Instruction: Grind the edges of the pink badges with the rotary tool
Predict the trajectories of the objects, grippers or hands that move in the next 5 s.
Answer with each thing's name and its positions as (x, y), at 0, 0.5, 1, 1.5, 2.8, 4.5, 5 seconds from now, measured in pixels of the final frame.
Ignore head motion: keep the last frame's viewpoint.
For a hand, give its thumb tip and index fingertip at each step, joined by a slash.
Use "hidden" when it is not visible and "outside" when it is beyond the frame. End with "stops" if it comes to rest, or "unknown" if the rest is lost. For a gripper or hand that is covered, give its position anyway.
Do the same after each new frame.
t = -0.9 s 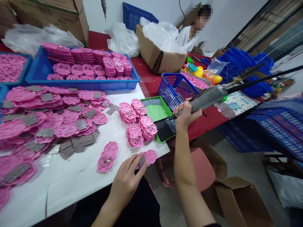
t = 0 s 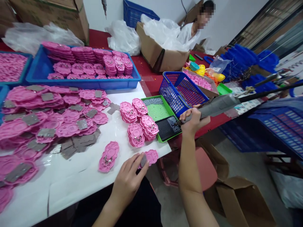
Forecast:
grey electric rotary tool: (213, 109) (212, 109) (216, 110) (211, 164) (188, 153) hidden (178, 145)
left hand: (140, 167)/(148, 162) (141, 168)/(149, 162) (144, 166)/(147, 158) (151, 168)/(153, 161) (141, 169)/(143, 168) (140, 166)/(144, 158) (141, 165)/(144, 163)
right hand: (193, 108)/(194, 108) (193, 108)/(193, 109) (195, 108)/(196, 110) (198, 167)/(192, 160) (161, 151)/(162, 148) unknown

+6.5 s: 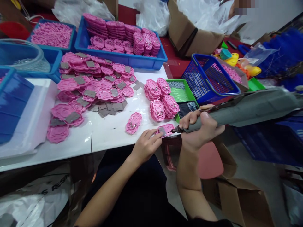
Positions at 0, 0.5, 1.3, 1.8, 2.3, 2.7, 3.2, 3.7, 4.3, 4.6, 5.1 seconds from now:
grey electric rotary tool: (237, 111) (250, 128) (222, 110) (207, 107) (207, 109) (205, 108) (198, 105) (217, 103) (258, 95) (255, 93) (249, 90)
pink badge with grey plate: (165, 131) (165, 130) (165, 131) (164, 131) (164, 132) (163, 132) (164, 133) (165, 132) (168, 134) (171, 133) (170, 132)
left hand: (160, 140)/(161, 142) (166, 144)/(167, 142) (167, 140)/(162, 126) (164, 136)/(161, 125) (164, 136)/(161, 129) (164, 137)/(160, 131) (163, 137)/(160, 131) (163, 137)/(161, 129) (161, 139)/(164, 131) (167, 139)/(171, 132) (167, 138)/(169, 132)
right hand: (201, 112)/(202, 110) (219, 126)/(215, 119) (191, 110)/(192, 108) (181, 108)/(182, 108) (179, 109)/(180, 109) (175, 110)/(178, 109) (169, 111)/(173, 106) (186, 105)/(187, 104) (229, 95)/(229, 97) (227, 92)/(227, 93) (223, 90)/(223, 92)

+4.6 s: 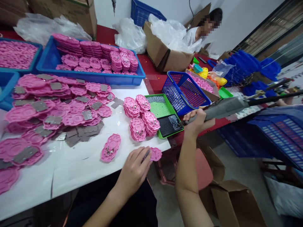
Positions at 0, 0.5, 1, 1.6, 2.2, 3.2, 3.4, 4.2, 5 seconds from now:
grey electric rotary tool: (220, 110) (216, 107) (219, 108) (192, 132) (173, 128) (235, 145) (228, 135) (222, 131) (218, 137)
pink badge with grey plate: (152, 154) (151, 153) (150, 155) (150, 155) (149, 156) (133, 177) (81, 141) (55, 103) (55, 103)
left hand: (149, 161)/(153, 152) (149, 159)/(151, 152) (150, 161)/(151, 152) (149, 161)/(150, 156) (150, 162)/(149, 157) (128, 177)/(132, 165) (84, 146)/(80, 136) (94, 146)/(97, 137) (85, 137)/(95, 135)
right hand: (199, 109)/(199, 109) (196, 106)/(196, 108) (198, 107)/(200, 110) (162, 134)/(164, 131) (147, 134)/(152, 131) (209, 140)/(207, 135) (197, 134)/(197, 129) (190, 133)/(189, 128) (189, 139)/(187, 133)

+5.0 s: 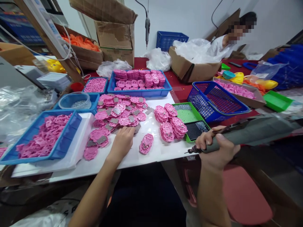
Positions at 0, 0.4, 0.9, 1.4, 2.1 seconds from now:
grey electric rotary tool: (246, 132) (241, 132) (237, 135) (227, 139) (227, 138)
small grey plate: hidden (137, 143) (130, 153) (129, 162) (138, 156)
left hand: (130, 133)/(135, 133) (136, 145)/(139, 138) (127, 149)/(126, 144) (120, 170)/(138, 162) (135, 157)/(142, 152)

